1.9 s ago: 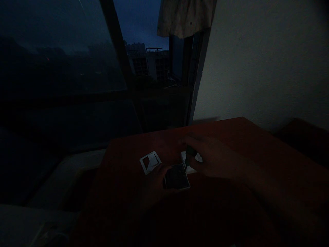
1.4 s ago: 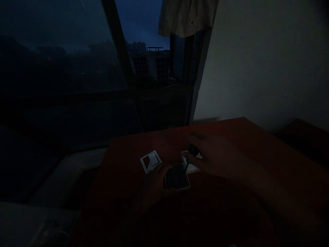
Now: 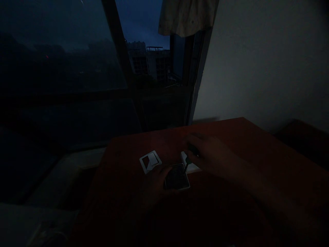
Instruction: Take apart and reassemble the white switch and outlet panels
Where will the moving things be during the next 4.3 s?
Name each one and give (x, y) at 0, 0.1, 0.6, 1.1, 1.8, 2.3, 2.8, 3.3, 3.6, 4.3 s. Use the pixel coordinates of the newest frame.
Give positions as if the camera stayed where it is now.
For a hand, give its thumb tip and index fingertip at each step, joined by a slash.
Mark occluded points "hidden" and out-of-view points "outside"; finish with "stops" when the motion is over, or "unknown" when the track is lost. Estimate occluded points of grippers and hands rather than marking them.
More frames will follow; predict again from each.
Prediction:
green-handled screwdriver: (189, 159) (189, 159) (190, 158) (214, 170) (212, 184) (212, 184) (212, 186) (213, 187) (211, 176) (191, 166)
white switch back box: (177, 178) (177, 179) (176, 178) (181, 184) (180, 184) (180, 184) (175, 179) stops
left hand: (178, 193)/(176, 168) (179, 193)/(176, 167) (177, 191)/(175, 166) (182, 175)/(183, 173) (181, 174)/(183, 172) (181, 173)/(184, 172) (142, 176)/(145, 176) (131, 188)/(134, 184) (151, 184)/(150, 170) (174, 190)/(167, 166)
right hand: (189, 151)/(187, 149) (192, 155)/(186, 150) (194, 154)/(188, 150) (225, 160)/(223, 159) (225, 173)/(223, 174) (224, 174)/(222, 175) (225, 175)/(223, 176) (226, 175)/(224, 177) (225, 165)/(224, 166) (198, 159)/(199, 157)

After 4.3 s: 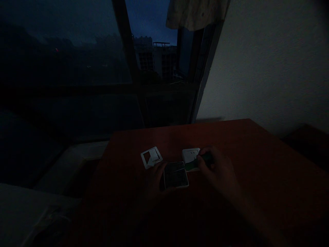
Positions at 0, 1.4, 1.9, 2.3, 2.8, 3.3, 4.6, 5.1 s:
green-handled screwdriver: (191, 165) (183, 153) (184, 153) (184, 153) (179, 157) hidden hidden hidden
white switch back box: (176, 176) (176, 176) (176, 176) (176, 177) (176, 176) (173, 182) (174, 180) (177, 178)
right hand: (199, 158)/(200, 156) (183, 137)/(187, 140) (186, 137)/(188, 140) (185, 137)/(188, 140) (177, 144)/(182, 142) (161, 153)/(162, 152) (158, 151)/(162, 147) (164, 152)/(166, 145)

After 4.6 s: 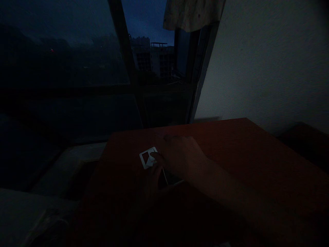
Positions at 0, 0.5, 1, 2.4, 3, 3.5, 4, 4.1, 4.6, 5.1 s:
right hand: (156, 151)/(160, 147) (162, 152)/(164, 145) (169, 160)/(162, 148) (168, 146)/(172, 142) (169, 158)/(160, 147) (168, 157)/(163, 145) (168, 152)/(165, 145) (171, 151)/(167, 146) (174, 150)/(163, 141) (174, 155)/(159, 142)

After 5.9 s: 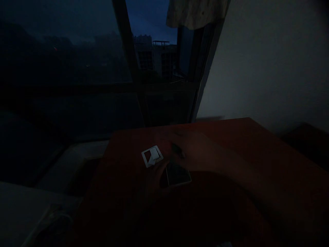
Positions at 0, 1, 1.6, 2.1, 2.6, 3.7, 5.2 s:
green-handled screwdriver: (173, 155) (176, 154) (193, 155) (202, 175) (202, 176) (200, 177) (205, 182)
dark switch mechanism plate: (178, 174) (178, 174) (178, 172) (177, 172) (177, 172) (176, 172) (152, 179)
left hand: (172, 185)/(170, 160) (173, 185)/(170, 160) (172, 186)/(170, 161) (168, 174)/(170, 174) (169, 172)/(170, 176) (165, 173)/(167, 176) (143, 192)/(143, 183)
right hand: (175, 153)/(163, 141) (174, 157)/(163, 139) (199, 144)/(199, 141) (213, 163)/(213, 166) (212, 164)/(211, 167) (211, 165)/(211, 166) (212, 164)/(210, 170)

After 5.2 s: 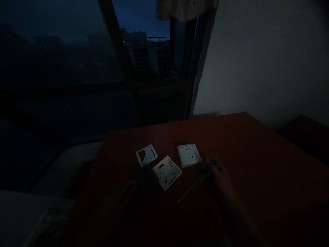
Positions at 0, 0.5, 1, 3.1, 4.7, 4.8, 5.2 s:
green-handled screwdriver: (200, 180) (201, 180) (200, 181) (201, 180) (174, 166) (174, 166) (177, 167)
dark switch mechanism plate: (148, 179) (145, 181) (141, 186) hidden (164, 178) stops
white rocker button: (149, 152) (149, 152) (149, 152) (149, 152) (150, 153) (151, 154) (157, 159)
left hand: (137, 193)/(137, 184) (136, 189)/(136, 180) (126, 186)/(125, 179) unknown
right hand: (207, 161)/(206, 167) (206, 161)/(205, 166) (206, 162)/(205, 166) (208, 161)/(206, 166) (178, 172)/(174, 168) stops

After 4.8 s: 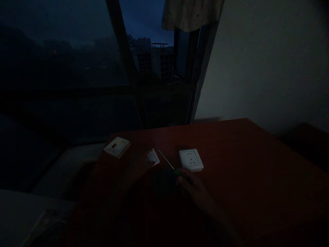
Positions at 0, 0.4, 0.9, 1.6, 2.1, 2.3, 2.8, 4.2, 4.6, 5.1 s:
dark switch mechanism plate: (165, 183) (167, 183) (167, 184) (167, 186) (168, 187) (168, 187) (168, 187) (165, 189) stops
white rocker button: (153, 158) (159, 163) (169, 181) (169, 183) (170, 185) stops
white rocker button: (148, 162) (148, 162) (148, 162) (148, 162) (148, 162) (148, 162) (148, 162) (152, 161) (162, 190) (161, 190)
right hand: (180, 177)/(176, 173) (182, 175)/(178, 174) (177, 181)/(174, 179) (173, 184)/(173, 172) (172, 178)/(173, 174) (173, 179)/(174, 173) (173, 179)/(174, 173) (175, 182)/(173, 177) stops

